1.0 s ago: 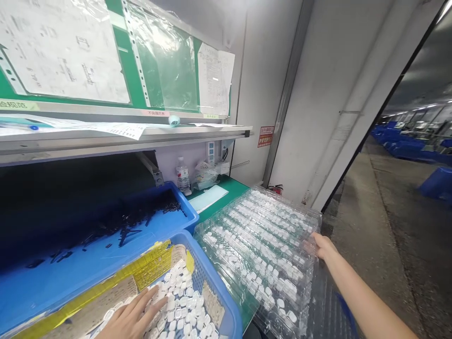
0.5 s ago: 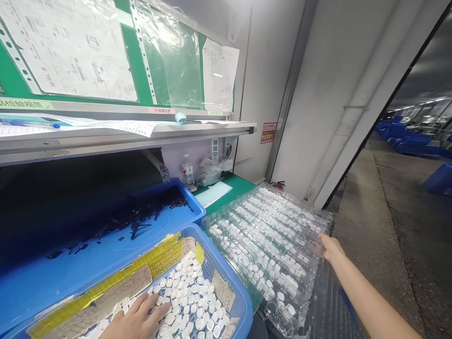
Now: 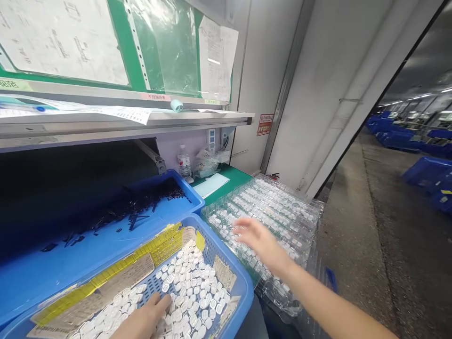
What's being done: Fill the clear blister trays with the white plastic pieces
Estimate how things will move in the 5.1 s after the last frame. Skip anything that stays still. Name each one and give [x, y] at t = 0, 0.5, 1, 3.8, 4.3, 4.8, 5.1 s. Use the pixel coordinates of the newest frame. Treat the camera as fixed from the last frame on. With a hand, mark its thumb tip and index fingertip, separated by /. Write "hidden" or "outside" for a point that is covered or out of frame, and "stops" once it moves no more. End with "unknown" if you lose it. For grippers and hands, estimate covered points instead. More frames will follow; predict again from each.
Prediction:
handful of white plastic pieces: hidden [180, 295] [170, 286] [183, 299] [183, 293] [175, 299] [163, 305]
right hand: [244, 235]/[239, 222] [185, 269]/[169, 280] [181, 270]/[177, 271] [188, 285]/[186, 270] [190, 275]/[180, 265] [182, 286]/[177, 271] [176, 272]/[165, 280]

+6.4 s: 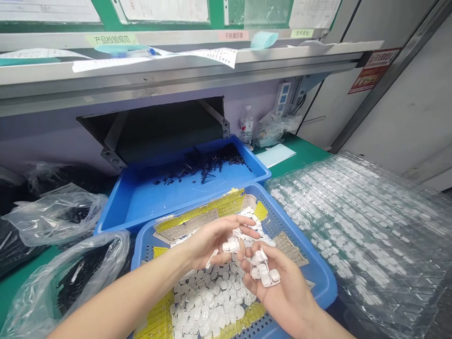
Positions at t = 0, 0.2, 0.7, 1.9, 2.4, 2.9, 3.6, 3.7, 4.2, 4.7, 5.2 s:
handful of white plastic pieces: [256, 264] [255, 264] [253, 267] outside outside hidden hidden hidden hidden hidden hidden
left hand: [240, 227]/[255, 226] [228, 242]/[250, 229] [239, 258]/[258, 239] unknown
right hand: [257, 244]/[254, 248] [251, 253]/[250, 246] [247, 246]/[245, 248] outside outside outside/[449, 191] [262, 233]/[259, 225] [261, 224]/[260, 217] [253, 233]/[247, 233] [256, 233]/[247, 232] [253, 245]/[245, 227]

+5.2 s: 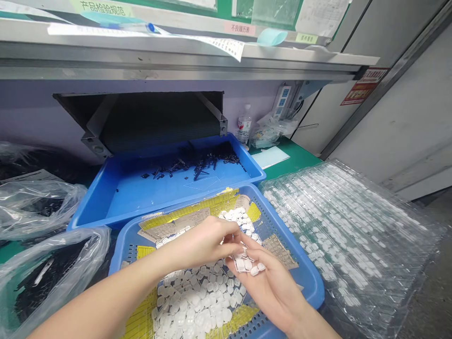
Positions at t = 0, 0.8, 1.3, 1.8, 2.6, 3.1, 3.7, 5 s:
handful of white plastic pieces: [247, 263] [255, 262] [249, 279] [268, 262] [267, 257] [269, 256] [272, 256] [446, 221]
left hand: [243, 249]/[238, 250] [244, 218]/[246, 234] [242, 263]/[257, 258] [238, 221]/[239, 215] [233, 237]/[229, 241] [256, 237]/[263, 231] [222, 258]/[229, 252] unknown
right hand: [247, 248]/[239, 229] [249, 240]/[248, 243] [238, 245]/[234, 258] [261, 238]/[260, 245] [265, 236]/[264, 233] [267, 236]/[267, 235] [272, 236]/[268, 233] [449, 198]/[433, 197]

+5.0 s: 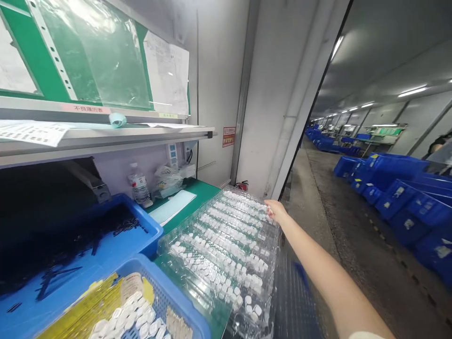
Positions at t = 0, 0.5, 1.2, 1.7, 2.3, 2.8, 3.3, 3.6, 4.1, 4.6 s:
right hand: [264, 197]/[261, 198] [268, 201]/[266, 201] [134, 315]/[131, 309] outside outside outside outside outside outside outside

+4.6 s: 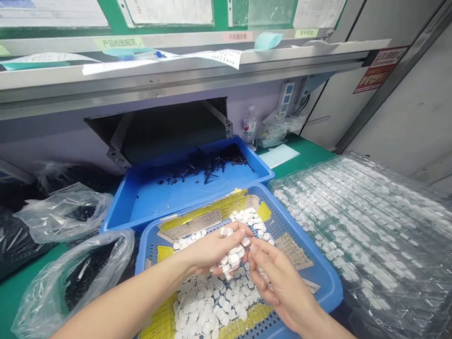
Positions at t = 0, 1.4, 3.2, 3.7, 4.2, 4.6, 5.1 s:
handful of white plastic pieces: [235, 256] [238, 273] [370, 162] [389, 170] hidden hidden hidden
handful of white plastic pieces: hidden hidden hidden hidden hidden [246, 253] [258, 254]
left hand: [248, 228]/[252, 239] [244, 227]/[251, 282] unknown
right hand: [250, 244]/[244, 250] [259, 243]/[257, 238] [375, 155]/[372, 155] [383, 164]/[380, 163] [337, 227]/[321, 217] [274, 231]/[268, 224] [265, 233]/[253, 229]

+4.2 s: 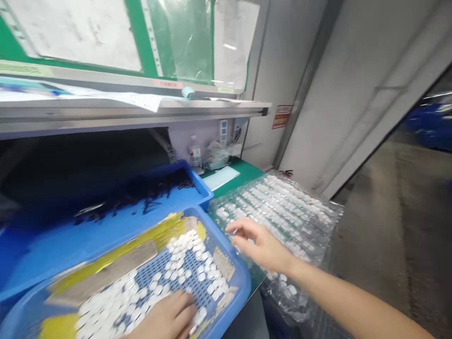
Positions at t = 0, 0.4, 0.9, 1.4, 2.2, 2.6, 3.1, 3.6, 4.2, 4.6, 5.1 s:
handful of white plastic pieces: hidden [166, 285] [174, 281] [172, 286] [173, 283] [168, 289] [162, 287] [165, 281] [178, 276] [180, 274] [173, 291]
right hand: [237, 234]/[228, 228] [191, 252]/[190, 245] [186, 256]/[173, 255] [179, 261]/[171, 268] [177, 264]/[170, 266] [177, 264]/[166, 275] [167, 268]/[164, 278] [166, 271]/[164, 284] [194, 250]/[187, 274] [182, 259]/[178, 266] [183, 254]/[166, 271]

